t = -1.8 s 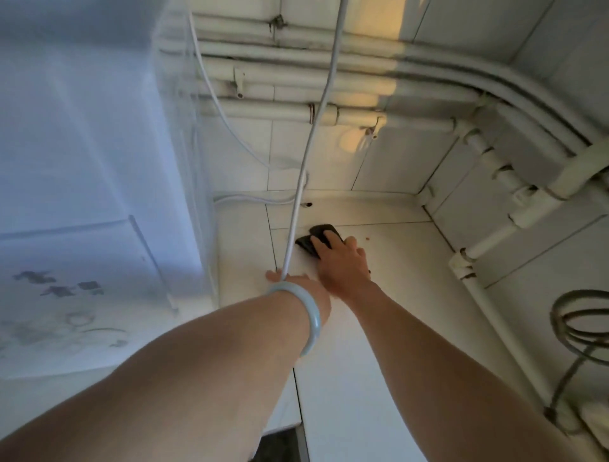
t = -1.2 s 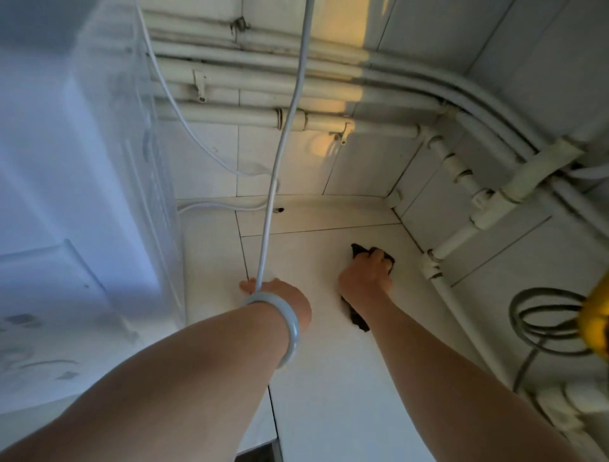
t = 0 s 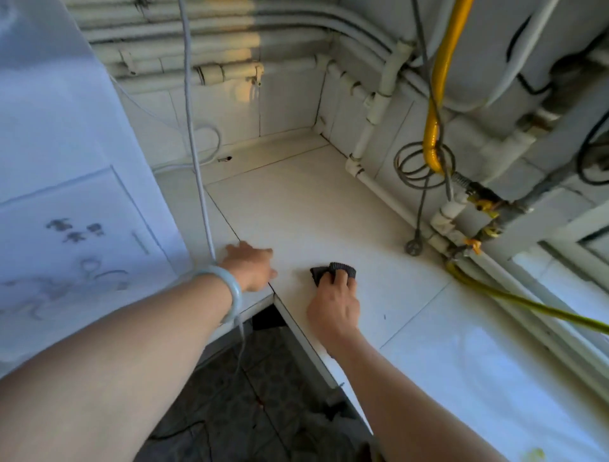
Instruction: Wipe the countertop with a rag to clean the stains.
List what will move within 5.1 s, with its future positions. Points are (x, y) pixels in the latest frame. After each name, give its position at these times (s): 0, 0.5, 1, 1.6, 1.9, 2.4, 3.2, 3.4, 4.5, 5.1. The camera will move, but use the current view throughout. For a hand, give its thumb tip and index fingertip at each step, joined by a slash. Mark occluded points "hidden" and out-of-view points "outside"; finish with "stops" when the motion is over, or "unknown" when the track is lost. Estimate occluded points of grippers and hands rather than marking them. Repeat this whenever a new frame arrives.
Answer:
dark gray rag: (334, 276) (418, 363) (408, 324) (437, 392) (443, 378) (404, 279) (398, 263) (432, 299) (548, 451) outside
left hand: (269, 270)/(265, 254) (321, 338)/(324, 309) (322, 336)/(323, 308) (328, 346)/(315, 331) (327, 337)/(319, 330) (313, 325)/(314, 319) (343, 325)/(339, 301) (344, 322)/(336, 299) (446, 386)/(460, 369) (432, 382)/(433, 364)
right hand: (324, 298)/(327, 278) (407, 395)/(411, 356) (397, 348)/(401, 318) (427, 440)/(429, 390) (435, 413)/(438, 363) (397, 296)/(394, 274) (391, 282)/(391, 260) (422, 321)/(423, 296) outside/(533, 446) outside

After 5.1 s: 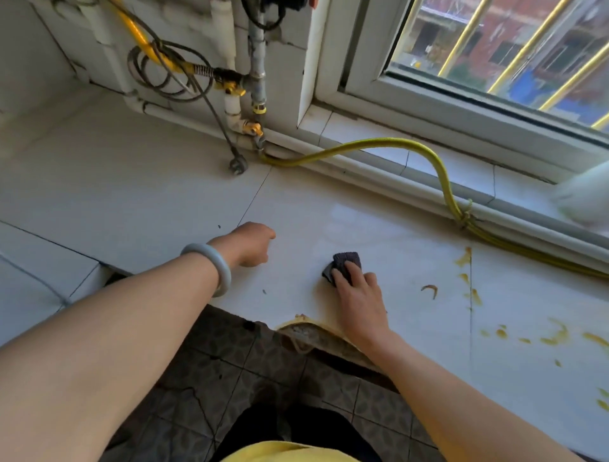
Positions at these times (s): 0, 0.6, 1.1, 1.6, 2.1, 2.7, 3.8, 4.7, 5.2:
dark gray rag: (343, 269) (367, 267) (439, 263) (469, 260) (468, 242) (446, 277) (411, 318) (583, 385) (506, 337)
left hand: (263, 252)/(266, 240) (333, 271)/(340, 231) (371, 295)/(371, 246) (386, 297)/(384, 238) (382, 298)/(385, 236) (380, 300)/(383, 236) (390, 297)/(382, 250) (498, 356)/(489, 298) (479, 351)/(481, 292)
right hand: (349, 302)/(335, 267) (370, 290)/(362, 258) (435, 288)/(431, 257) (462, 279)/(459, 256) (464, 261)/(463, 240) (440, 310)/(437, 288) (411, 364)/(407, 327) (594, 440)/(583, 390) (506, 384)/(495, 353)

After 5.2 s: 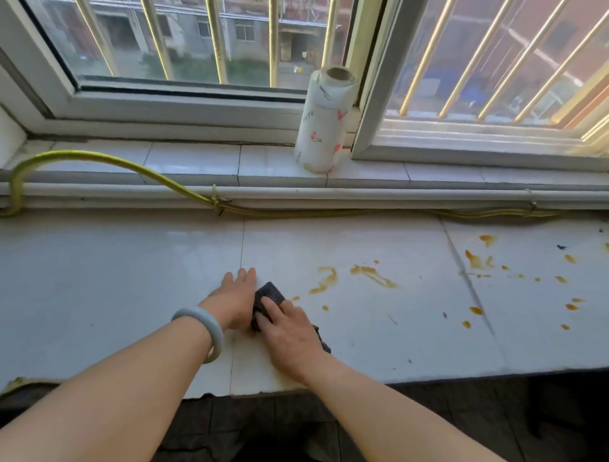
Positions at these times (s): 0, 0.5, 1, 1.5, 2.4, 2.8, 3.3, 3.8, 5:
dark gray rag: (269, 304) (306, 264) (342, 253) (284, 229) (384, 272) (306, 290) (394, 302) (410, 317) (394, 269)
left hand: (252, 327)/(251, 268) (253, 332)/(253, 272) (253, 325)/(251, 272) (265, 304)/(255, 255) (268, 303)/(254, 259) (267, 302)/(258, 258) (268, 302)/(259, 261) (294, 298)/(278, 270) (323, 305)/(304, 278)
right hand: (277, 349)/(260, 324) (312, 302)/(301, 275) (343, 274)/(337, 249) (288, 249)/(280, 231) (383, 298)/(379, 268) (312, 332)/(303, 303) (394, 337)/(388, 300) (424, 357)/(403, 318) (408, 292)/(387, 266)

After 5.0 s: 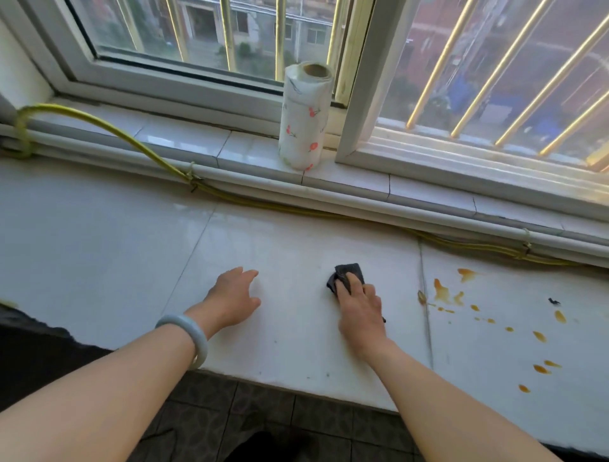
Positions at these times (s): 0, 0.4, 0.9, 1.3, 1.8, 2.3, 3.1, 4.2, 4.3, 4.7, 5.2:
dark gray rag: (345, 279) (369, 289) (457, 312) (577, 365) (599, 353) (601, 353) (596, 325) (548, 296) (529, 294) (550, 305) (481, 277)
left hand: (259, 296)/(252, 267) (312, 292)/(313, 261) (393, 320)/(395, 282) (481, 356)/(478, 303) (511, 369)/(510, 313) (543, 369)/(535, 307) (533, 372)/(530, 303) (531, 367)/(525, 302) (531, 346)/(521, 292) (416, 315)/(399, 252) (408, 320)/(396, 257)
right hand: (353, 306)/(340, 275) (378, 317)/(365, 285) (466, 354)/(454, 316) (572, 390)/(573, 357) (602, 372)/(592, 346) (595, 376)/(593, 349) (606, 348)/(591, 325) (555, 320)/(540, 293) (533, 320)/(519, 293) (557, 328)/(543, 303) (490, 302)/(479, 275)

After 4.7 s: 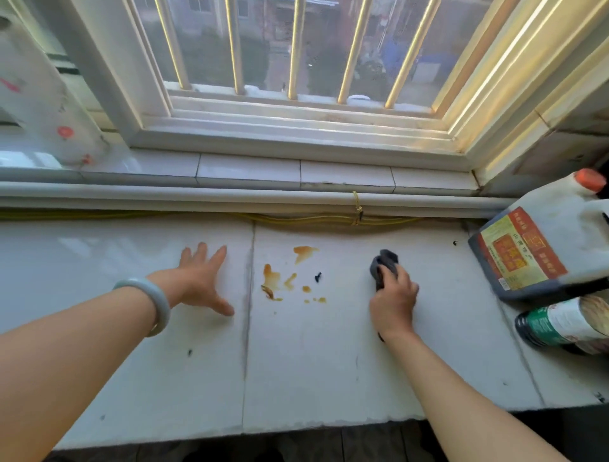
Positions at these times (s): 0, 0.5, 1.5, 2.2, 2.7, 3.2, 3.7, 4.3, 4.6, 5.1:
dark gray rag: (383, 269) (310, 254) (311, 235) (235, 309) (383, 310) (456, 258) (448, 242) (340, 299) (244, 322) (68, 342)
small curved brown food scrap: (269, 292) (269, 292) (269, 292) (269, 292) (269, 292) (269, 292) (269, 292) (269, 292) (200, 319) (54, 377)
left hand: (234, 313)/(223, 242) (226, 321)/(221, 248) (226, 319)/(221, 248) (217, 314)/(206, 276) (251, 314)/(252, 282) (327, 309)/(328, 273) (329, 299)/(327, 271) (241, 283)/(258, 267) (105, 336)/(126, 305) outside
right hand: (388, 292)/(379, 267) (318, 279)/(309, 251) (315, 250)/(306, 234) (257, 327)/(233, 321) (395, 341)/(382, 308) (463, 274)/(454, 247) (456, 257)/(446, 236) (351, 327)/(335, 295) (255, 355)/(238, 319) (75, 366)/(70, 329)

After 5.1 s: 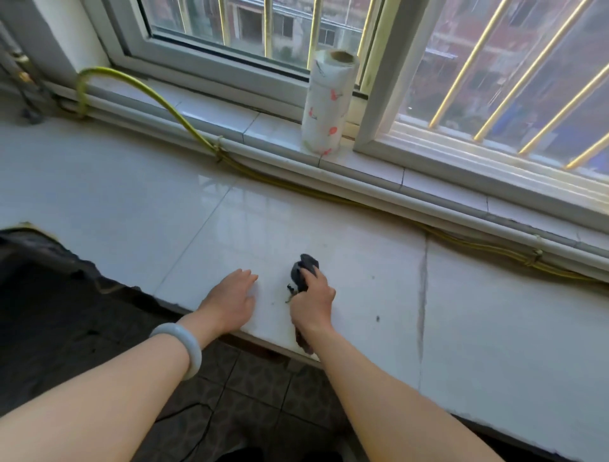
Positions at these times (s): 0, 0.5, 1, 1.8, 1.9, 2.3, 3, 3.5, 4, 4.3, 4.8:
dark gray rag: (304, 276) (360, 293) (369, 275) (239, 327) (234, 330) (278, 299) (222, 271) (156, 253) (107, 244) (88, 246) (98, 242)
small curved brown food scrap: (289, 297) (289, 295) (289, 295) (251, 330) (246, 335) (227, 353) (131, 330) hidden hidden hidden hidden
left hand: (250, 293)/(253, 268) (260, 305)/(248, 266) (239, 315)/(252, 333) (256, 334)/(270, 333) (256, 332)/(268, 331) (239, 337)/(252, 341) (131, 318)/(154, 316) (110, 298)/(122, 297) (92, 286)/(104, 282) (92, 284)/(105, 278) (113, 300)/(119, 298)
right hand: (308, 295)/(303, 268) (364, 318)/(357, 288) (373, 283)/(369, 261) (264, 350)/(236, 337) (261, 349)/(230, 333) (290, 326)/(274, 304) (226, 295)/(223, 271) (160, 276)/(155, 252) (118, 268)/(103, 245) (101, 263)/(77, 251) (120, 241)/(96, 248)

